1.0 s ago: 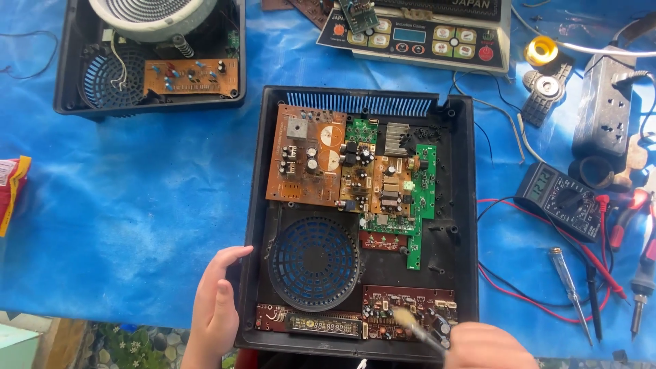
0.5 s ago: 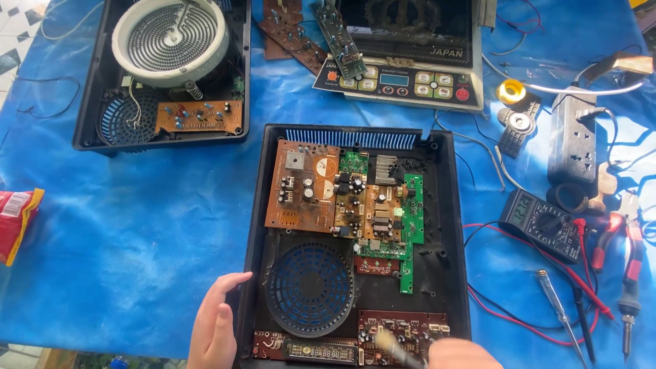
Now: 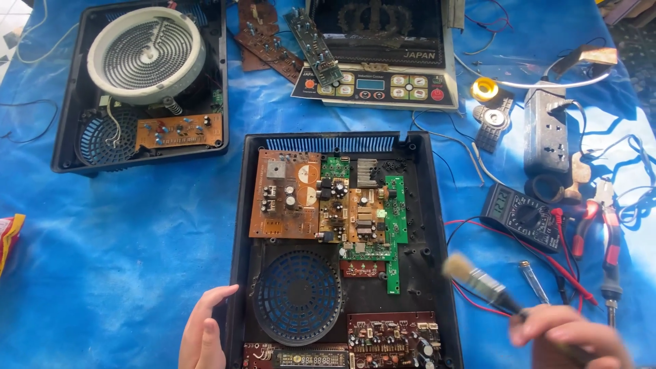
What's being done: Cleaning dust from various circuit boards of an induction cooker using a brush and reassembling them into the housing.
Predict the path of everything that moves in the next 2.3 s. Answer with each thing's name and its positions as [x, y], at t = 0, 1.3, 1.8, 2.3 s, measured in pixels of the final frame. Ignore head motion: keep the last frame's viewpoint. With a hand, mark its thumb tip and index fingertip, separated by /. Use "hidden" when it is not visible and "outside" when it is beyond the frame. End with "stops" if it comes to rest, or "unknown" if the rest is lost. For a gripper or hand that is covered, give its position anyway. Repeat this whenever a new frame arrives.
black-handled paintbrush: [494, 293] [646, 276] [641, 278] [633, 272]
right hand: [599, 351]/[554, 334] outside [647, 308]/[655, 315] [637, 295]/[638, 302]

